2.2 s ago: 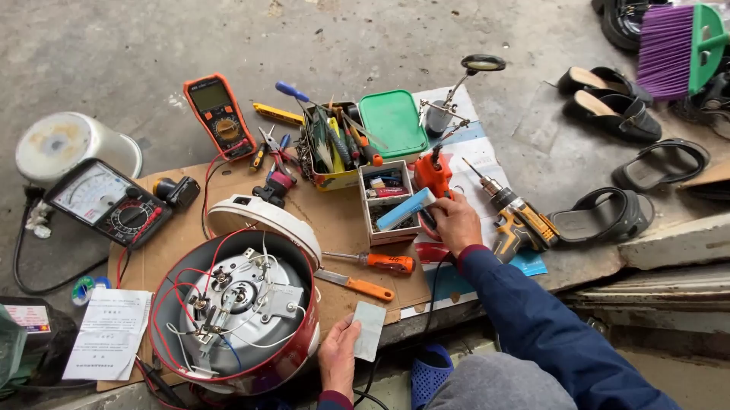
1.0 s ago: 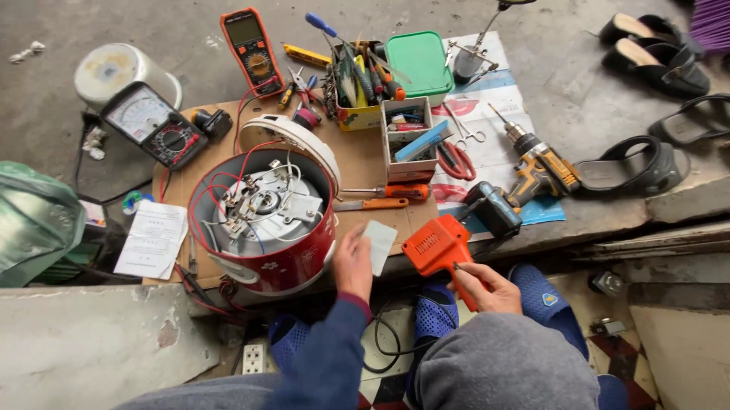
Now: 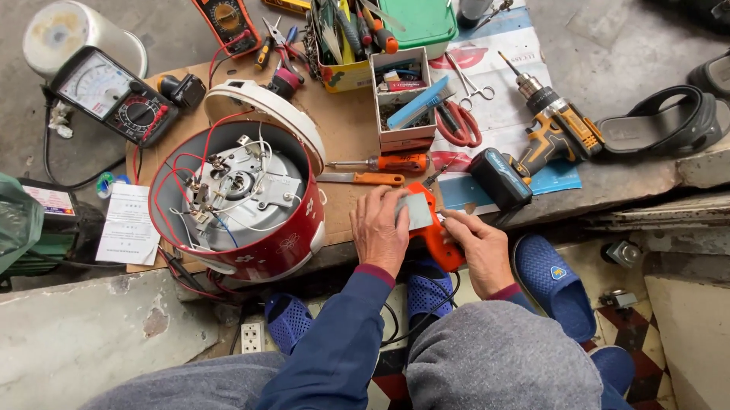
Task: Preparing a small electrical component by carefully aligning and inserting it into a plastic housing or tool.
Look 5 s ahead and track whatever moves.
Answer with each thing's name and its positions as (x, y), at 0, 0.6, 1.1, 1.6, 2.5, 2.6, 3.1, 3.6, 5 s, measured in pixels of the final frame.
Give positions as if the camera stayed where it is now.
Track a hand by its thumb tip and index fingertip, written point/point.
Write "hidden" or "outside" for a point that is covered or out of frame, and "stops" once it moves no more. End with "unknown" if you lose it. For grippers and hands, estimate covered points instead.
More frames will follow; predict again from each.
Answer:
small metal electrical contact: (440, 214) (423, 207) stops
left hand: (406, 209)/(407, 194) (408, 213)/(407, 202) (403, 213)/(404, 200) (416, 209)/(402, 202) (414, 214)/(409, 199) (415, 214)/(408, 200) (416, 209)/(406, 201) (412, 213)/(390, 184) (413, 211)/(387, 182)
right hand: (448, 224)/(445, 212) (430, 211)/(432, 208) (428, 213)/(433, 216) stops

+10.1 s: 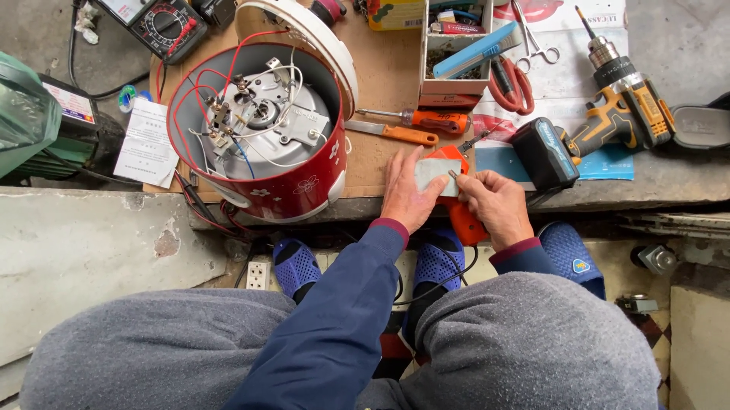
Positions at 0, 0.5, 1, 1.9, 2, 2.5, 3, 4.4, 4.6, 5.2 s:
small metal electrical contact: (453, 174) (452, 171) (454, 176) (453, 177) (451, 174) (452, 176) (477, 168) (479, 195) (477, 198) (472, 197)
left hand: (446, 179)/(421, 148) (446, 178)/(421, 147) (446, 178)/(420, 147) (446, 179)/(420, 148) (446, 180)/(421, 149) (445, 179)/(420, 148) (443, 180)/(417, 149) (464, 192)/(467, 186) (471, 197)/(463, 187) (458, 196)/(459, 180)
right hand: (461, 180)/(464, 188) (458, 176)/(465, 185) (462, 182)/(466, 189) (460, 182)/(465, 190) (457, 178)/(463, 188) (458, 180)/(464, 189) (485, 175)/(487, 181) (487, 204)/(493, 197) (482, 204)/(484, 198) (481, 205)/(485, 196)

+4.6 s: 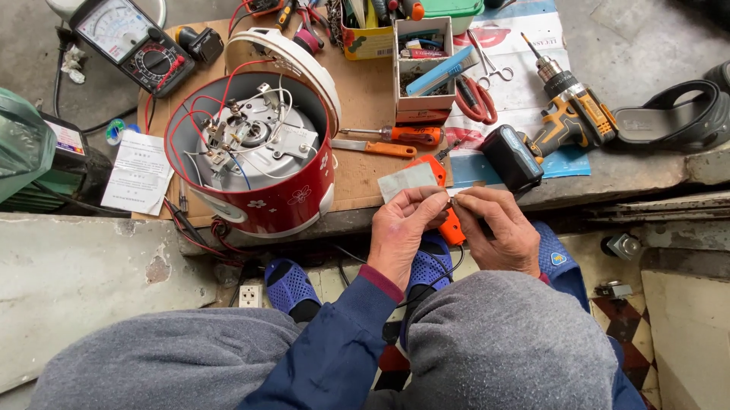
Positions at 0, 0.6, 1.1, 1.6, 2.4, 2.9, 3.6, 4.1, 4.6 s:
small metal electrical contact: (449, 198) (445, 198) (447, 196) (448, 195) (431, 194) (431, 191) stops
left hand: (444, 198)/(438, 191) (433, 199)/(433, 184) (437, 199)/(438, 184) (409, 192)/(396, 177) (426, 200)/(404, 172) stops
right hand: (454, 203)/(455, 197) (453, 205)/(455, 196) (455, 202)/(457, 194) (456, 194)/(457, 189) (439, 199)/(444, 204) (439, 196)/(443, 202) (435, 193)/(440, 201) stops

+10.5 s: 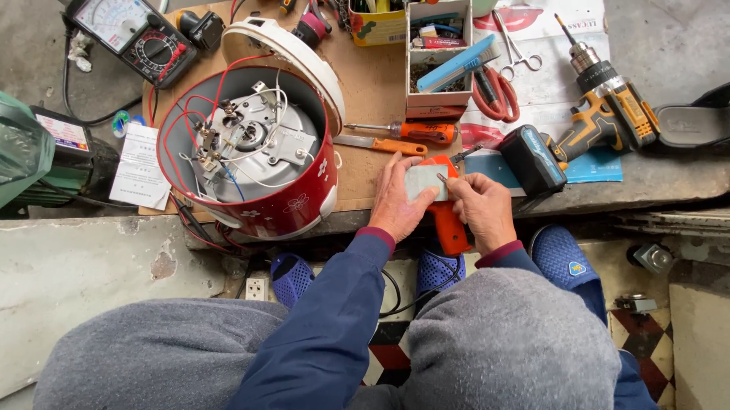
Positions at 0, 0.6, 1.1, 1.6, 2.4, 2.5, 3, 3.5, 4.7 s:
small metal electrical contact: (441, 178) (490, 201) (475, 208) (468, 212) (462, 212) (462, 212) (461, 209) (460, 207) (458, 197)
left hand: (437, 193)/(418, 161) (455, 203)/(449, 186) (465, 210)/(468, 207) (459, 213)/(463, 214) (451, 211)/(454, 214) (451, 211)/(455, 214) (447, 207)/(453, 212) (446, 207)/(452, 215) (453, 187)/(451, 196)
right hand: (451, 183)/(454, 189) (494, 203)/(501, 197) (488, 209)/(492, 202) (476, 216)/(479, 207) (475, 216)/(477, 206) (476, 216)/(477, 207) (474, 214)/(477, 200) (469, 211)/(473, 201) (469, 202)/(469, 203)

